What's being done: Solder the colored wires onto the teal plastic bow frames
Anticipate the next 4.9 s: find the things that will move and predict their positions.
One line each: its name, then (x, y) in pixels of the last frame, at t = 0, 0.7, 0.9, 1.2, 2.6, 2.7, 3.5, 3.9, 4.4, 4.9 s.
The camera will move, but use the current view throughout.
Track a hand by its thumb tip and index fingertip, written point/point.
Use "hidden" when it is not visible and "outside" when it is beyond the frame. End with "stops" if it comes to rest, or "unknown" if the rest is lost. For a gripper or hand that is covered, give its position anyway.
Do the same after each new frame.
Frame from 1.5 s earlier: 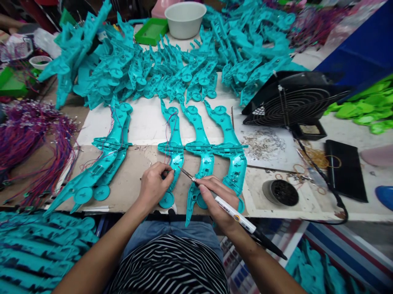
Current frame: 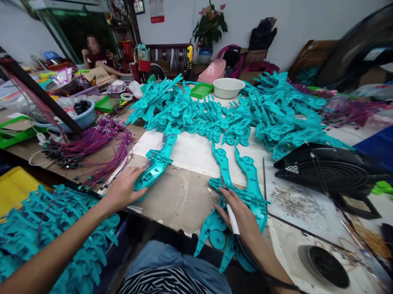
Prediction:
white-handled soldering iron: (233, 219) (216, 206) (228, 204) (241, 201) (236, 205) (236, 206) (239, 208) (238, 207) (239, 208) (234, 202)
teal plastic bow frame: (225, 187) (209, 181) stops
left hand: (145, 186)/(148, 172) (135, 175)/(136, 157) (99, 157)/(102, 158) (122, 170)/(120, 170) (118, 163)/(120, 157) (114, 164)/(117, 156) (101, 104)/(97, 106) (76, 100)/(74, 103) (95, 111)/(95, 114) (95, 146)/(89, 151)
right hand: (217, 204)/(217, 188) (201, 194)/(203, 180) unknown

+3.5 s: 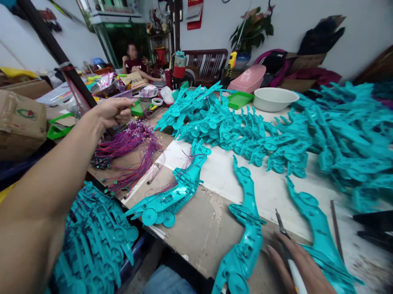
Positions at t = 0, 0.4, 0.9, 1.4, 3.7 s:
white-handled soldering iron: (295, 273) (295, 274) (298, 275) (289, 263) (289, 267)
left hand: (137, 112)/(134, 115) (115, 107)/(113, 110) (130, 118)/(129, 121) (123, 152)/(118, 156) (117, 98)/(116, 107)

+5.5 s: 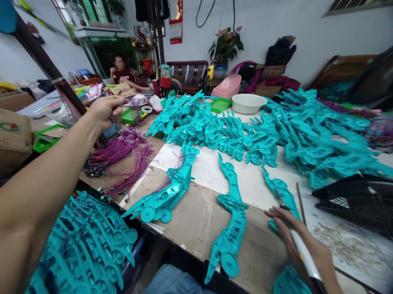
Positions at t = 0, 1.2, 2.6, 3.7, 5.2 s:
white-handled soldering iron: (302, 249) (310, 238) (263, 247) outside outside
red and blue wire set: (130, 110) (73, 94) (244, 202) (240, 205) (241, 209)
left hand: (123, 100)/(128, 104) (80, 63)/(90, 68) (238, 224)/(227, 225) (237, 239)/(225, 234) (236, 241)/(231, 242)
right hand: (276, 218)/(273, 204) (273, 199)/(270, 191) (240, 224)/(236, 213) outside (277, 292)/(272, 281)

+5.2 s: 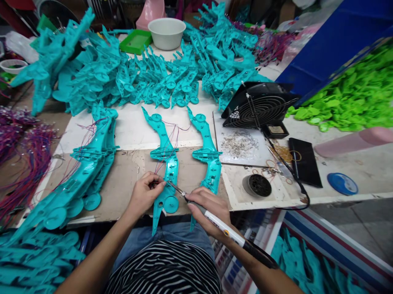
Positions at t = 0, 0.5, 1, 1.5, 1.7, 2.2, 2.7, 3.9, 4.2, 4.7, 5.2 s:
white-handled soldering iron: (221, 226) (228, 224) (186, 189) (185, 188) (215, 194) (227, 213) (226, 213) (213, 188) (190, 163) (168, 147) (195, 158)
teal plastic bow frame: (168, 156) (167, 156) (166, 156) (165, 156) (167, 156) (167, 156) (167, 156) (165, 158) (155, 157) stops
teal plastic bow frame: (210, 157) (210, 157) (210, 157) (210, 157) (210, 157) (210, 157) (210, 157) (207, 156) (196, 151) stops
red and blue wire set: (166, 153) (166, 152) (166, 153) (164, 153) (166, 151) (168, 150) (167, 150) (164, 149) (154, 152) (151, 148) (151, 150)
left hand: (165, 182)/(164, 185) (166, 182)/(164, 186) (164, 182)/(163, 185) (165, 178)/(163, 179) (165, 175)/(164, 177) (168, 176)/(168, 178) (167, 176)/(167, 178) (168, 194)/(157, 166) (148, 195)/(142, 170) (150, 193)/(145, 174) (159, 190)/(146, 164)
right hand: (190, 203)/(184, 200) (195, 199)/(188, 196) (167, 177)/(157, 167) (168, 174)/(159, 167) (190, 177)/(183, 165) (197, 190)/(190, 188) (196, 190)/(189, 190) (198, 174)/(199, 160) (182, 152)/(172, 146) (162, 138)/(151, 134) (182, 148)/(176, 139)

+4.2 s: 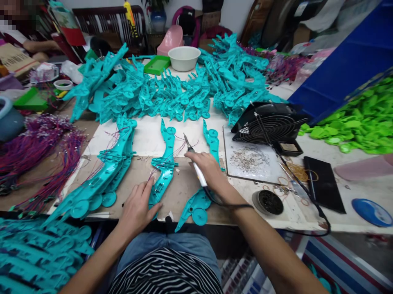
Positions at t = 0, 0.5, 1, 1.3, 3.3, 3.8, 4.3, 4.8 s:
white-handled soldering iron: (199, 173) (179, 157) (204, 169) (213, 189) hidden hidden (196, 192) (197, 190)
teal plastic bow frame: (166, 165) (167, 164) (167, 163) (165, 162) (150, 162) stops
red and blue wire set: (166, 160) (164, 156) (164, 158) (162, 159) (145, 165) stops
red and blue wire set: hidden hidden hidden hidden (52, 162) outside outside outside
left hand: (157, 199)/(154, 176) (159, 198)/(156, 180) (168, 196)/(158, 170) (162, 189)/(159, 172) (53, 161)/(41, 165) outside outside outside
right hand: (192, 162)/(183, 156) (174, 147)/(164, 144) (192, 158)/(187, 150) (199, 181)/(199, 170) unknown

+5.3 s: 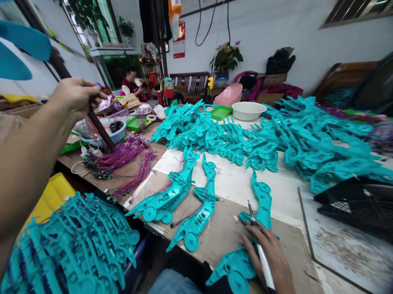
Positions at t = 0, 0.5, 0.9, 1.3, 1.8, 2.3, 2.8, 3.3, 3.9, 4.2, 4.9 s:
white-handled soldering iron: (263, 261) (348, 249) outside (295, 242) (285, 287) (293, 277) outside outside outside outside (297, 278)
teal plastic bow frame: (261, 225) (261, 225) (261, 225) (266, 236) (266, 235) (265, 231) (267, 229) stops
red and blue wire set: (126, 125) (194, 107) (269, 228) (260, 223) (259, 227) (267, 224) (268, 221) (267, 221) (267, 221) (268, 222) (271, 222)
right hand: (246, 239)/(245, 226) (270, 206)/(301, 183) (329, 249)/(323, 230) (271, 220)/(265, 211) (254, 249)/(251, 241) (264, 252)/(262, 233) outside outside outside outside/(309, 293) (262, 240)/(260, 225)

